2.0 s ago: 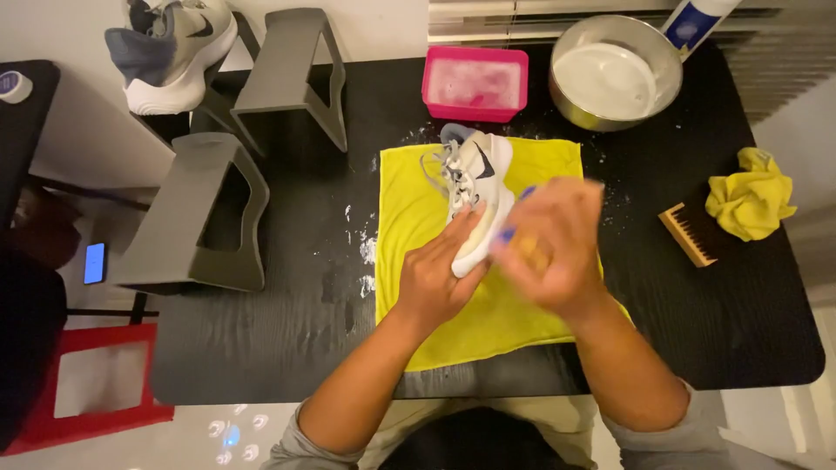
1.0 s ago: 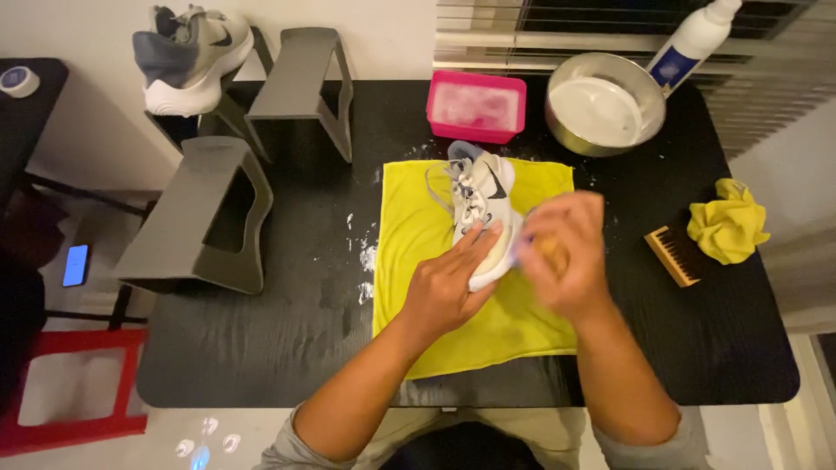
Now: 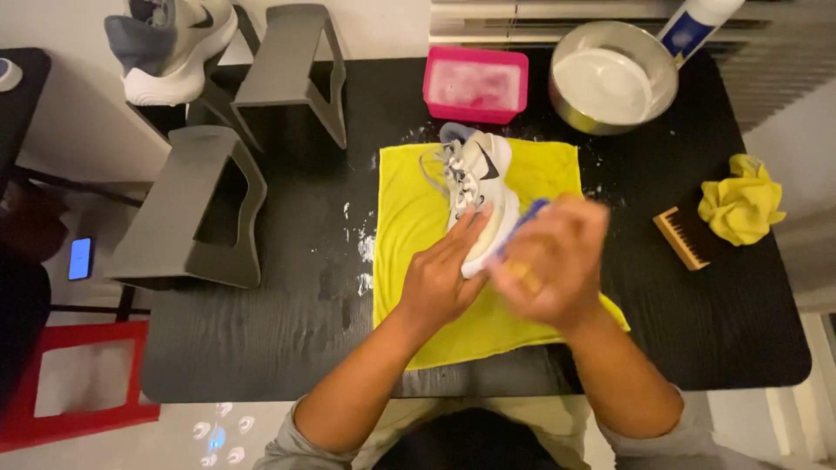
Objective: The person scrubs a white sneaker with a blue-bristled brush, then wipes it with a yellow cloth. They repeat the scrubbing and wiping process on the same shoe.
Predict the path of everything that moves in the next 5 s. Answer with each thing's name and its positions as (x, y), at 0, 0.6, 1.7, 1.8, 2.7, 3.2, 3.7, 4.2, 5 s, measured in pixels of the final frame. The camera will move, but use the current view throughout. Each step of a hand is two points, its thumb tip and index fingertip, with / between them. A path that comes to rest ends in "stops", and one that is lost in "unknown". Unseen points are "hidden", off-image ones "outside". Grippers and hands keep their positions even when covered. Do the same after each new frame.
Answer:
white sneaker with black swoosh: (479, 195) (485, 200) (489, 200) stops
blue-bristled wooden brush: (524, 247) (542, 252) (552, 228) (547, 210) (561, 205) (559, 245) (548, 248) (566, 238) (543, 268)
left hand: (490, 258)/(487, 218) (505, 266)/(502, 228) (505, 267)/(501, 229) (506, 268)/(501, 229) (505, 268)/(504, 232) (503, 269)/(505, 230) (507, 272)/(510, 232) stops
right hand: (492, 257)/(509, 258) (513, 279)/(530, 266) (531, 237)/(537, 216) (533, 200)/(530, 199) (542, 193)/(556, 190) (530, 253)/(543, 233) (513, 262)/(527, 253) (532, 233)/(560, 222) (505, 281)/(529, 282)

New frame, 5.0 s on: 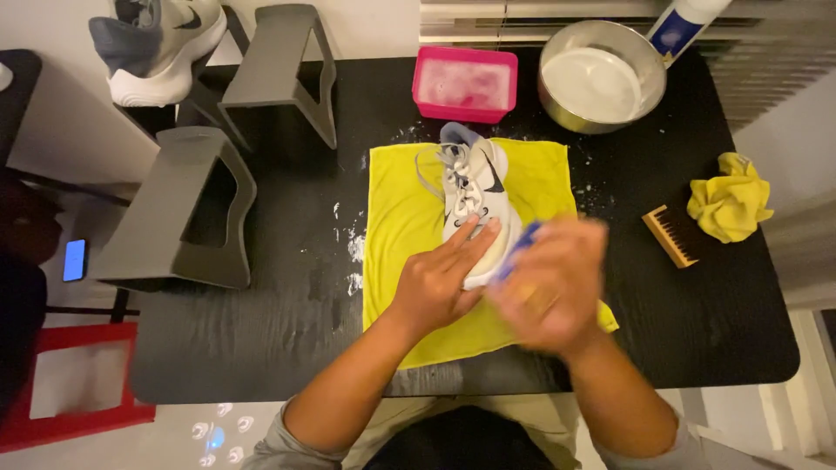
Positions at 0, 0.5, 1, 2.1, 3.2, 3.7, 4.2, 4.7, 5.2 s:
blue-bristled wooden brush: (525, 268) (516, 265) (555, 226) (548, 226) (556, 231) (537, 249) (552, 224) (523, 268) (502, 273)
right hand: (488, 281)/(512, 282) (496, 259)/(493, 253) (517, 218)/(547, 220) (519, 212)/(544, 216) (529, 223)/(547, 226) (497, 257)/(517, 253) (515, 220)/(546, 208) (507, 277)/(507, 272) (465, 280)/(493, 276)

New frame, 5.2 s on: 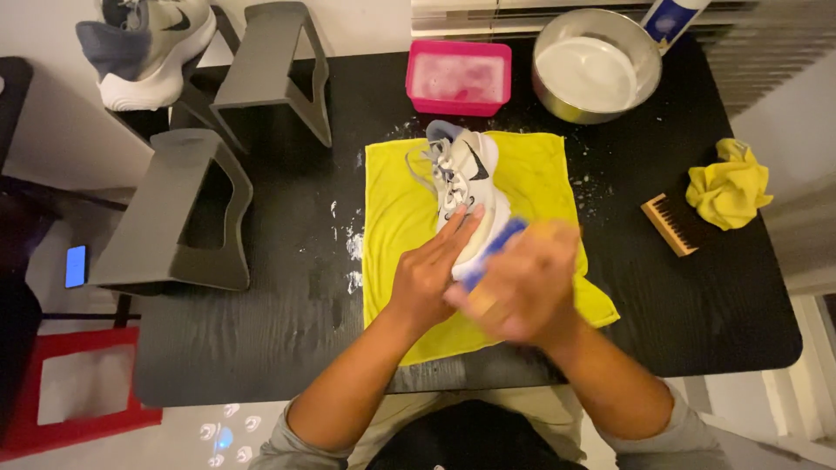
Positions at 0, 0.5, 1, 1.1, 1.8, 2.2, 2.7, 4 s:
blue-bristled wooden brush: (499, 266) (554, 212) (540, 233) (532, 217) (540, 204) (532, 212) (534, 237) (516, 272)
left hand: (481, 259)/(479, 221) (490, 256)/(484, 218) (487, 261)/(488, 223) (488, 263)/(488, 225) (493, 268)/(495, 228) (492, 267)/(496, 228) (489, 261)/(488, 223) (488, 264)/(488, 223)
right hand: (462, 274)/(490, 269) (512, 205)/(551, 202) (516, 257)/(539, 238) (505, 218)/(525, 215) (540, 206)/(543, 196) (516, 213)/(531, 209) (501, 244)/(528, 235) (475, 309)/(498, 282)

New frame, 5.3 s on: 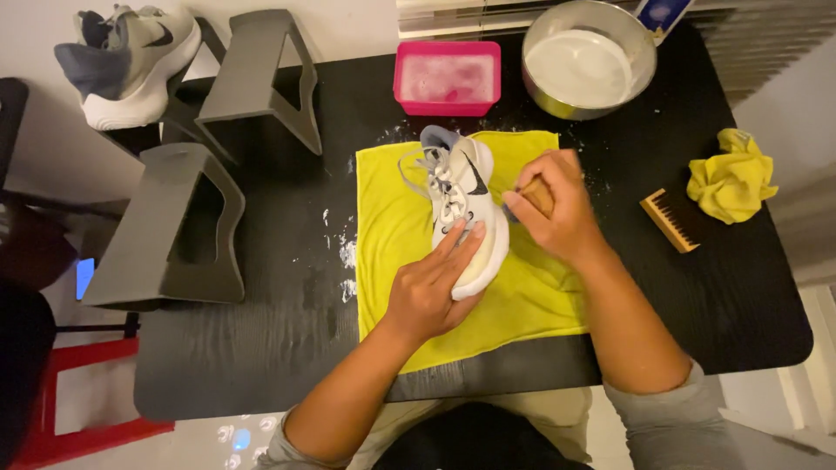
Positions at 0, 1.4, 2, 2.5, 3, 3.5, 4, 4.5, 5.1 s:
blue-bristled wooden brush: (529, 200) (522, 247) (535, 246) (494, 277) (513, 232) (525, 195) (527, 225) (514, 244) (530, 198)
right hand: (506, 193)/(526, 187) (490, 256)/(508, 251) (510, 239)/(522, 249) (444, 321)/(457, 314) (490, 244)/(496, 241) (499, 184)/(511, 190) (503, 218)/(510, 229) (487, 243)/(497, 252) (505, 185)/(514, 198)

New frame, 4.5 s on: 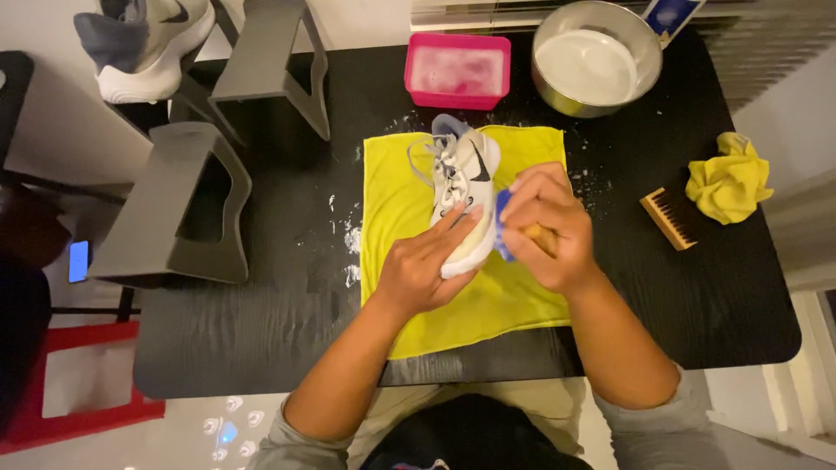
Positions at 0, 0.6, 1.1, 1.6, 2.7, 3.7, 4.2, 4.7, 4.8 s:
white sneaker with black swoosh: (465, 192) (469, 192) (471, 197) (426, 186) (458, 192) (465, 186) stops
blue-bristled wooden brush: (521, 228) (535, 188) (542, 184) (537, 180) (542, 173) (535, 234) (482, 269) (526, 215) (532, 228)
left hand: (480, 260)/(479, 221) (480, 257)/(477, 222) (484, 254)/(459, 219) (453, 222)/(388, 191) (468, 247)/(449, 203) (461, 239)/(464, 216) (464, 253)/(467, 219) (462, 247)/(462, 215) (458, 246)/(464, 215)
right hand: (495, 227)/(504, 237) (511, 174)/(519, 188) (559, 174)/(548, 158) (581, 158)/(544, 158) (581, 157)/(549, 150) (539, 252)/(526, 215) (433, 294)/(450, 276) (500, 219)/(519, 182) (516, 229)/(530, 203)

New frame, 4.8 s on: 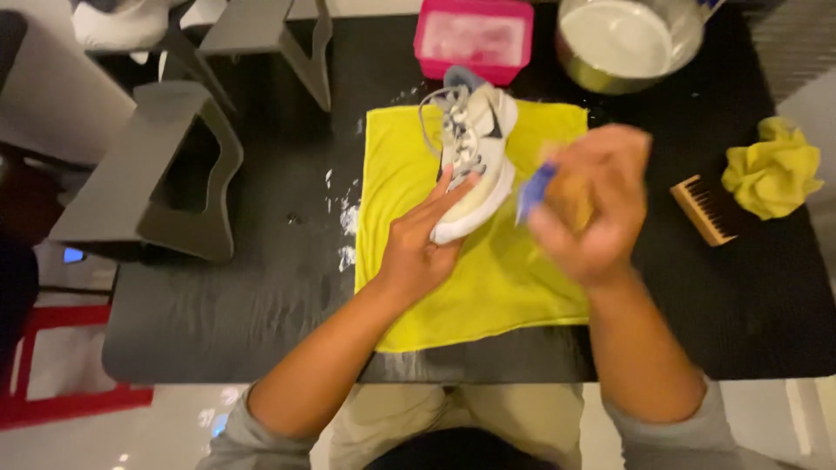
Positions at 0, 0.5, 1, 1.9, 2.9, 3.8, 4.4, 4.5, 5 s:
blue-bristled wooden brush: (554, 196) (535, 199) (554, 159) (530, 200) (551, 178) (540, 182) (516, 239) (531, 204) (559, 168)
right hand: (534, 198)/(553, 165) (512, 200)/(516, 175) (528, 162)/(541, 148) (509, 217)/(517, 188) (573, 162)/(550, 145) (523, 181)/(526, 159) (475, 270)/(487, 231) (512, 209)/(529, 186) (534, 173)/(553, 124)

